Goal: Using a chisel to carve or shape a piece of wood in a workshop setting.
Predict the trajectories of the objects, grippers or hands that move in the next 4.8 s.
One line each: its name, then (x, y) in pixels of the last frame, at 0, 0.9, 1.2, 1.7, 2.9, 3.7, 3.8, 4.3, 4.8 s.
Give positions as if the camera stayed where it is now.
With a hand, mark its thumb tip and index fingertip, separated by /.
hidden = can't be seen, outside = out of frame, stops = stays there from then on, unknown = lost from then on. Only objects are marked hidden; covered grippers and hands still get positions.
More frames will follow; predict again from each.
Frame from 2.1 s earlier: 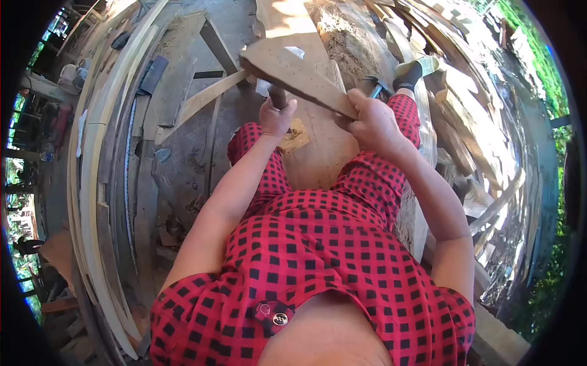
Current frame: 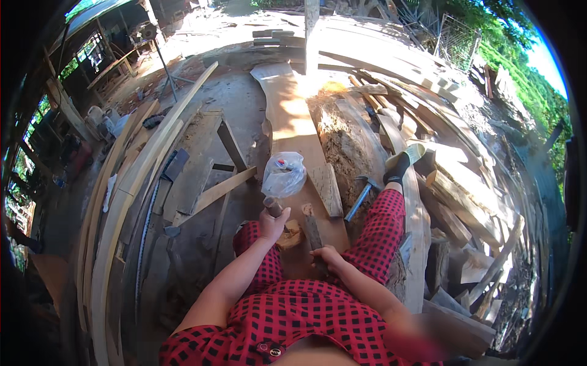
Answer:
wooden-handled chisel: (274, 210) (287, 206) (290, 202) (295, 207) (291, 208) (256, 224) (262, 221) (278, 217) (267, 236)
tapered wooden block mallet: (313, 233) (299, 197) (295, 168) (293, 196) (297, 199) (311, 230) stops
left hand: (288, 210)/(282, 213) (296, 211)/(291, 211) (296, 209)/(292, 211) (302, 210)/(298, 206) (299, 208)/(293, 206) (261, 211)/(260, 218) (266, 213)/(263, 217) (296, 224)/(292, 221) (278, 241)/(276, 235)
right hand: (310, 251)/(311, 252) (325, 221)/(332, 205) (323, 215)/(330, 200) (333, 222)/(332, 201) (329, 229)/(333, 213) (312, 259)/(318, 253) (310, 259)/(315, 253) (312, 256)/(320, 252) (313, 255)/(322, 248)

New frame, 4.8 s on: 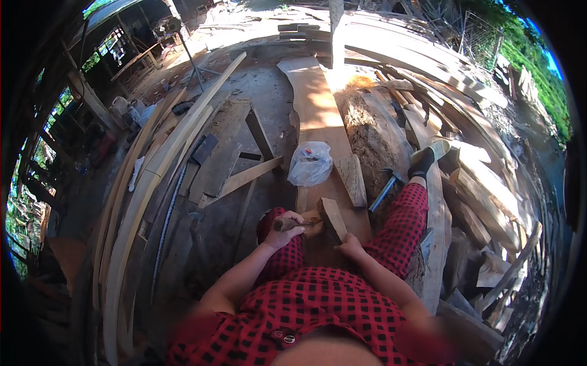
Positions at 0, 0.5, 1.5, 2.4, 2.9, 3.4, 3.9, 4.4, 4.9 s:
wooden-handled chisel: (292, 224) (299, 226) (299, 222) (289, 221) (278, 213) (278, 219) (277, 220) (283, 221) (275, 218)
tapered wooden block mallet: (333, 221) (333, 221) (332, 221) (332, 224) (333, 219) (333, 220) (330, 212) (267, 208) (243, 201)
left hand: (302, 229)/(300, 224) (307, 230)/(305, 224) (307, 228)/(306, 222) (299, 223)/(297, 221) (281, 206)/(280, 204) (280, 208)/(278, 211) (276, 207)/(276, 213) (282, 209)/(282, 210) (281, 209)/(279, 208)
right hand: (335, 247)/(345, 240) (331, 247)/(341, 243) (330, 245)/(340, 241) (330, 248)/(341, 244) (332, 244)/(341, 242) (333, 245)/(342, 243) (335, 239)/(346, 234) (307, 212)/(301, 201) (294, 207)/(283, 195)

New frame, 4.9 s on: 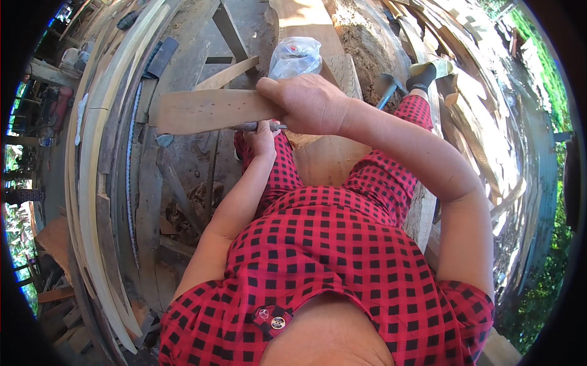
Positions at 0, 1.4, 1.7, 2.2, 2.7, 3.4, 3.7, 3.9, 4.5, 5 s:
wooden-handled chisel: (257, 126) (286, 108) (285, 99) (301, 94) (310, 103) (317, 109) (322, 102) stops
tapered wooden block mallet: (218, 111) (332, 126) (332, 126) (333, 126) (331, 126) (344, 97) (382, 80) (360, 89) (368, 88) (358, 102)
left hand: (265, 114)/(260, 113) (296, 118)/(296, 104) (295, 98)/(288, 88) (311, 100)/(308, 92) (316, 115)/(320, 107) (322, 116)/(325, 107) (325, 115)/(329, 107) (325, 114)/(328, 108) (330, 116)/(333, 109) (331, 114)/(333, 107)
right hand: (289, 112)/(274, 96) (337, 157)/(343, 155) (336, 156)/(342, 155) (336, 155)/(342, 153) (335, 154)/(341, 154) (371, 142)/(385, 139) (383, 137)/(397, 136) (385, 139)/(399, 134) (383, 144)/(398, 140) (382, 149)/(396, 142)

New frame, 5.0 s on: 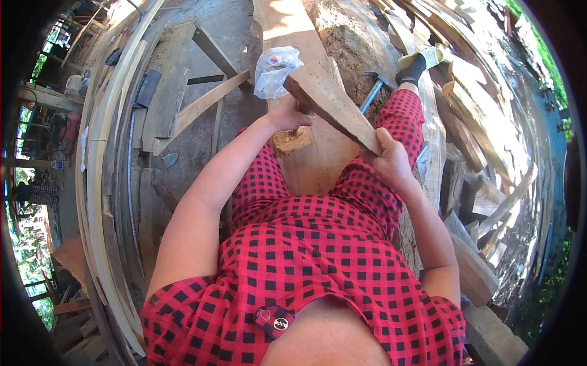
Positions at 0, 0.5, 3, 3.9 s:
tapered wooden block mallet: (330, 105) (353, 101) (245, 130) (245, 128)
left hand: (310, 121)/(311, 114) (311, 116)/(310, 111) (262, 129)/(260, 130) (257, 130)/(259, 130)
right hand: (361, 151)/(376, 141) (351, 153)/(358, 149) (302, 137)/(301, 123) (301, 135)/(302, 121)

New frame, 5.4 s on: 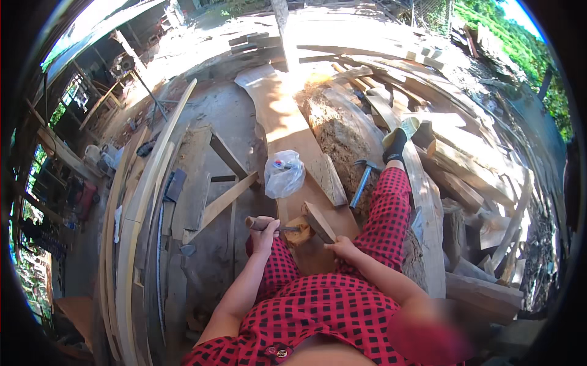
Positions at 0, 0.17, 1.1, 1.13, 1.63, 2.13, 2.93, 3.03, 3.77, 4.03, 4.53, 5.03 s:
wooden-handled chisel: (269, 226) (269, 220) (275, 210) (275, 210) (280, 209) (284, 207) (295, 206) (291, 206) (298, 206) (299, 202) (298, 211) (297, 202)
tapered wooden block mallet: (319, 222) (319, 220) (318, 216) (317, 217) (317, 219) (318, 218) (324, 193) (322, 178) (316, 195) (314, 184) (311, 196) (309, 181)
left hand: (278, 222)/(274, 222) (275, 212)/(271, 215) (283, 206)/(279, 205) (284, 207)/(279, 204) (289, 209)/(287, 206) (294, 212)/(292, 207) (305, 214)/(305, 209) (301, 213)/(299, 209) (307, 210)/(306, 205) stops
right hand: (324, 244)/(332, 246) (323, 241)/(331, 244) (321, 238)/(330, 243) (321, 239)/(329, 243) (321, 241)/(330, 244) (321, 240)/(331, 244) (336, 225)/(343, 230) (332, 218)/(340, 220) (346, 226)/(360, 219) (345, 220)/(359, 215) (343, 229)/(355, 221) (344, 225)/(353, 215)

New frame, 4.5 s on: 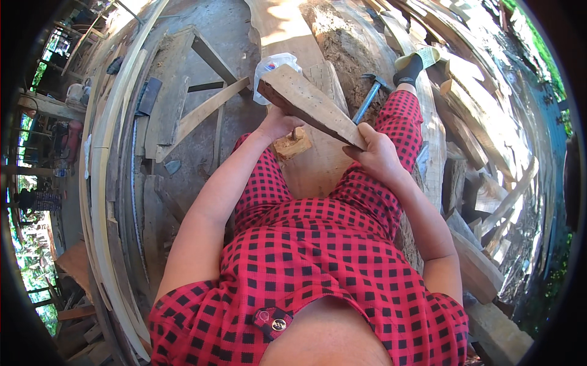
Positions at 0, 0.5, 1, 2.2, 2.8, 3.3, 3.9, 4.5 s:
wooden-handled chisel: (292, 122) (292, 110) (296, 110) (272, 114) (295, 114) stops
tapered wooden block mallet: (310, 103) (309, 85) (329, 80) (320, 135) (323, 135) (321, 134) (310, 102) (316, 95)
left hand: (305, 116)/(304, 111) (302, 119)/(301, 114) (308, 120)/(306, 116) (288, 115)/(284, 114) (305, 126)/(303, 120) stops
right hand: (346, 149)/(362, 142) (347, 145)/(359, 134) (345, 143)/(362, 137) (328, 162)/(337, 164) (327, 161)/(337, 164) (327, 159)/(338, 162) (336, 149)/(350, 144) (350, 142)/(369, 139)

